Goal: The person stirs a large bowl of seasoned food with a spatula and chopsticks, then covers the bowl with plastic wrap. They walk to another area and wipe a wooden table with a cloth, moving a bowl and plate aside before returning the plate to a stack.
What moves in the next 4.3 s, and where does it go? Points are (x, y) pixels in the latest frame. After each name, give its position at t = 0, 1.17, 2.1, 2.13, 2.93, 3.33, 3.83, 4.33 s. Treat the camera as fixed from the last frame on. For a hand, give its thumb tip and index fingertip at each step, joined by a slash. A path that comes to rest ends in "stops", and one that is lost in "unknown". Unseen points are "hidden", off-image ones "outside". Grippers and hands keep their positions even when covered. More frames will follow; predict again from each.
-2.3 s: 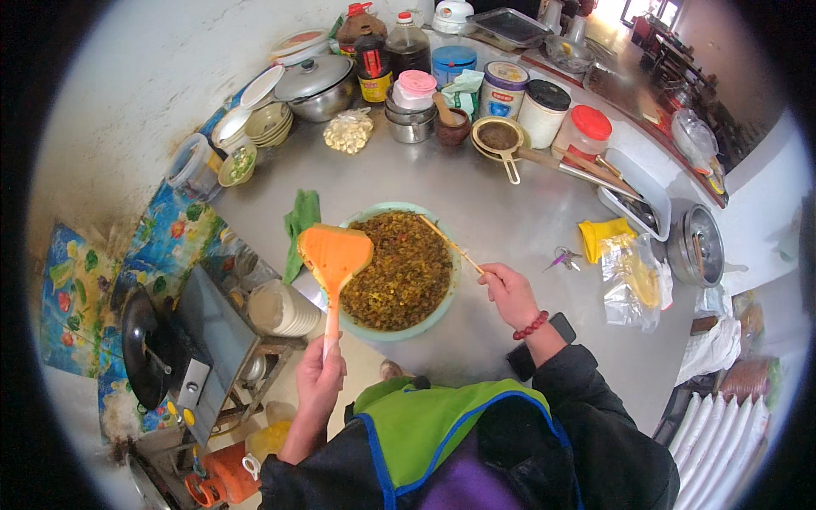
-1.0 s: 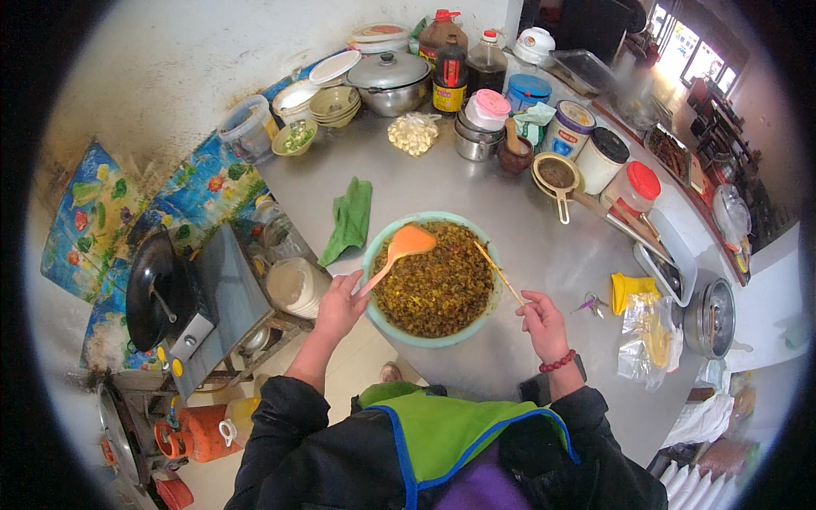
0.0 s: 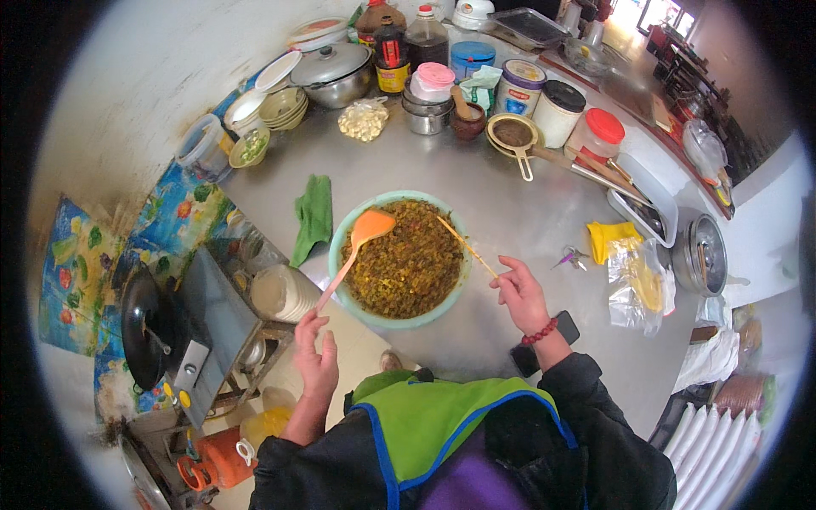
wooden chopsticks: (468, 247) (448, 264) (459, 232) (457, 229) (282, 304) (212, 452) outside outside
left hand: (329, 336)/(326, 322) (290, 344)/(296, 338) (313, 401)/(316, 393) (314, 403)/(316, 396) (306, 491)/(301, 483) outside outside outside
right hand: (502, 281)/(501, 261) (469, 314)/(475, 291) (500, 268)/(505, 239) (499, 265)/(504, 235) (328, 324)/(320, 297) (233, 457)/(222, 439) outside outside

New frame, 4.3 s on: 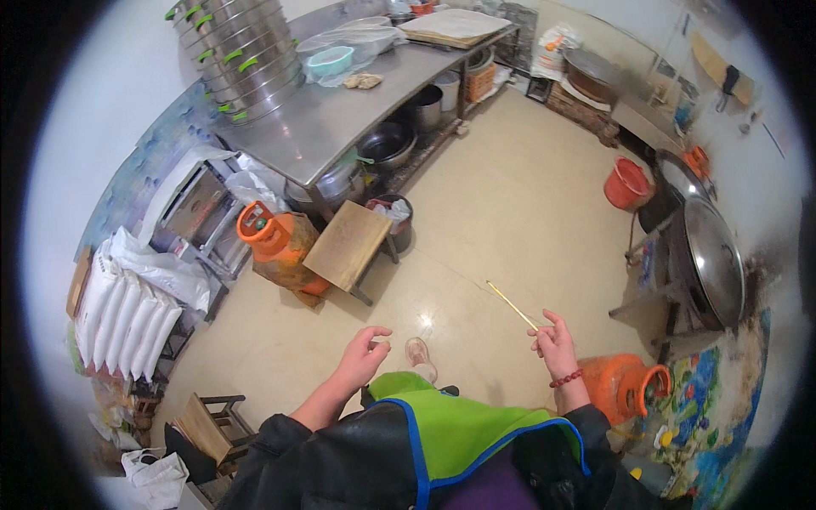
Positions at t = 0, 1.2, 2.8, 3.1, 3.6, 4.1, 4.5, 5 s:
left hand: (386, 345)/(387, 333) (324, 242)/(322, 242) (446, 81)/(441, 80) (445, 60)/(441, 60) (445, 51)/(441, 51) (455, 46)/(453, 49) (453, 46)/(452, 49) (466, 48)/(465, 51)
right hand: (541, 332)/(545, 313) (393, 177)/(395, 169) (526, 99)/(530, 98) (521, 80)/(524, 79) (504, 49)/(509, 53) (492, 44)/(493, 52) (489, 45)/(487, 51) (501, 49)/(499, 53)

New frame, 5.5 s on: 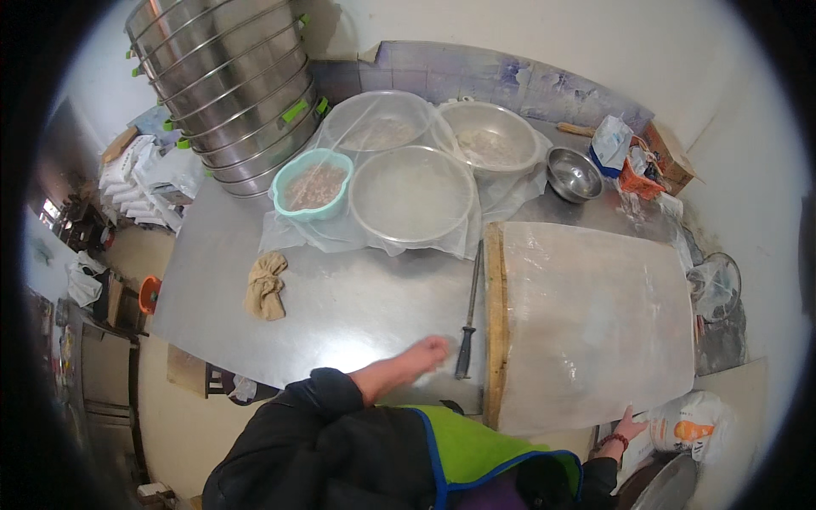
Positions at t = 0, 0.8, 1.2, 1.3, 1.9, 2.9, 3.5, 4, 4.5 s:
steel basin of soaking noodles: (412, 195) (412, 195) (412, 195) (412, 195) (408, 195) (403, 255) (397, 298) (362, 331) (266, 359)
left hand: (447, 353)/(448, 346) (397, 265)/(400, 269) (393, 251)/(397, 252) (389, 242)/(394, 243) (375, 229)/(378, 230) (365, 229)/(364, 227) (345, 296)/(338, 299) (321, 352)/(321, 353) (255, 375)/(258, 378)
right hand: (631, 407)/(649, 415) (439, 286)/(435, 288) (420, 265)/(418, 269) (414, 259)/(412, 261) (420, 253)/(415, 256) (431, 329)/(427, 328) (447, 368)/(440, 365) (442, 380)/(437, 381) (362, 395)/(359, 395)

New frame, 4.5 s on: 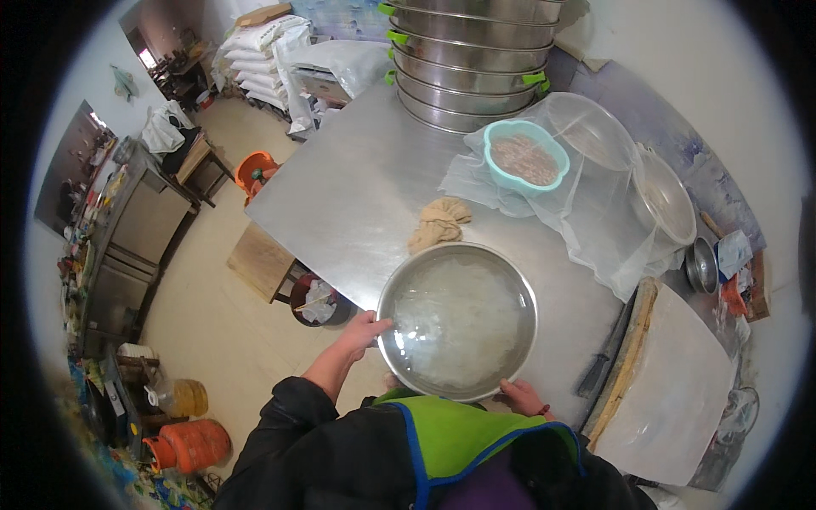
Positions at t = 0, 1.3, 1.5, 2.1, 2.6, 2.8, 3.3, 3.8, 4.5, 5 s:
steel basin of soaking noodles: (456, 321) (364, 159) (369, 144) (375, 137) stops
left hand: (389, 320)/(388, 323) (266, 316)/(271, 317) (252, 323)/(258, 324) (193, 367)/(201, 367) (154, 366)/(160, 366) (139, 363)/(144, 364) (122, 349)/(127, 351) (96, 304)/(98, 305) (84, 284)/(89, 285) (85, 270)/(89, 270)
right hand: (502, 382)/(491, 380) (397, 197)/(388, 206) (401, 176)/(392, 182) (261, 242)/(262, 247) (198, 252)/(201, 254) (169, 256)/(173, 259) (136, 273)/(141, 275) (118, 241)/(122, 243) (94, 241)/(99, 243) (92, 239)/(95, 245)

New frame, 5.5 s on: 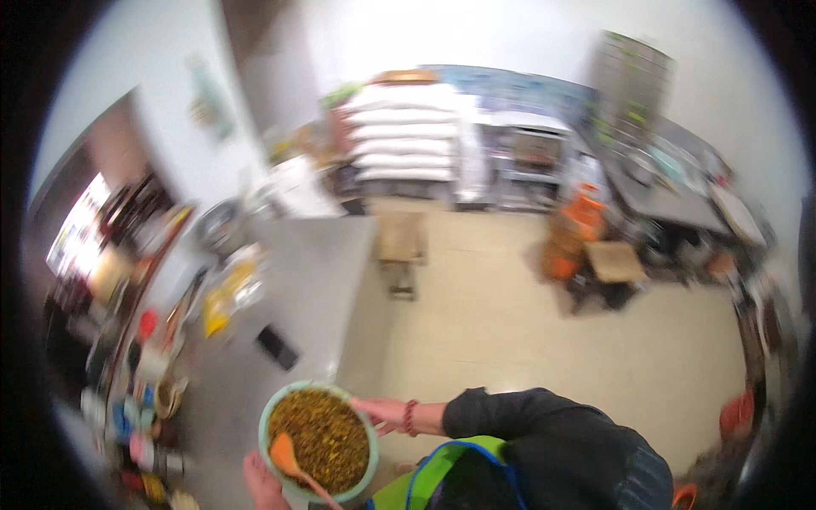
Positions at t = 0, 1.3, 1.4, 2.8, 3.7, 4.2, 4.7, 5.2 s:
large green bowl of seasoned food: (318, 441) (719, 260) (718, 261) (706, 204) (707, 197) (705, 192) (700, 182) (698, 177)
translucent plastic sheet: (682, 166) (682, 166) (682, 166) (682, 166) (682, 166) (684, 166) (691, 159) (696, 156)
left hand: (249, 453)/(258, 447) (691, 239)/(691, 244) (693, 239)/(693, 244) (680, 198)/(679, 201) (695, 210)/(694, 217) (695, 207)/(694, 214) (693, 197)/(692, 201) (685, 188)/(683, 195)
right hand: (351, 399)/(349, 413) (733, 289)/(725, 288) (735, 285)/(727, 285) (715, 216)/(711, 219) (698, 211)/(696, 210) (701, 172)/(699, 169) (707, 158)/(704, 154) (714, 163)/(712, 160)

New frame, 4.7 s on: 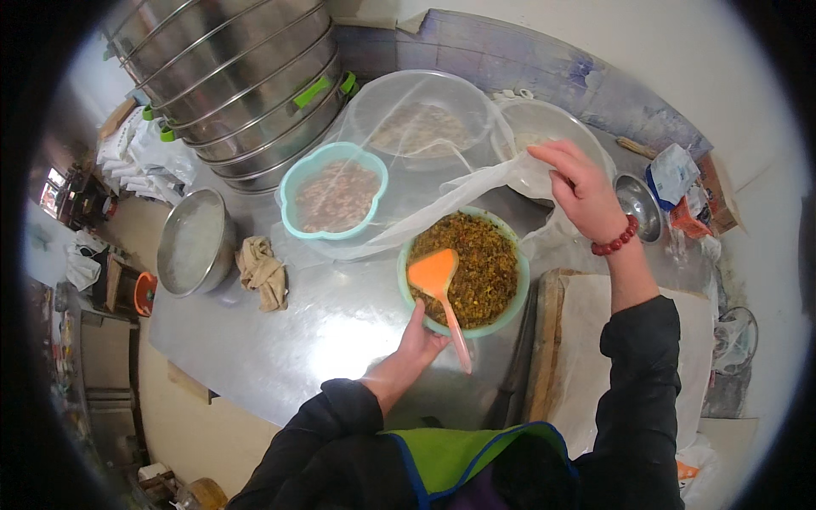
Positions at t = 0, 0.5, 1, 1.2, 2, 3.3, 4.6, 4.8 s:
orange spatula: (439, 289) (439, 289) (439, 289) (439, 289) (467, 256) (466, 240) stops
large green bowl of seasoned food: (463, 270) (469, 242) stops
translucent plastic sheet: (440, 159) (445, 159) (444, 171) (447, 174) (450, 173) (446, 187) stops
left hand: (419, 300)/(440, 299) (407, 258)/(420, 264) (373, 253)/(375, 248) (428, 306)/(433, 310) (457, 298)/(461, 313) (413, 292)/(411, 288) (444, 303)/(414, 261) (421, 316)/(389, 278)
right hand: (559, 173)/(537, 151) (597, 224)/(573, 204) (578, 269)/(559, 252) (581, 260)/(562, 242) (586, 251)/(567, 231) (558, 300)/(545, 289) (549, 314)/(536, 303) (526, 333)/(512, 322)

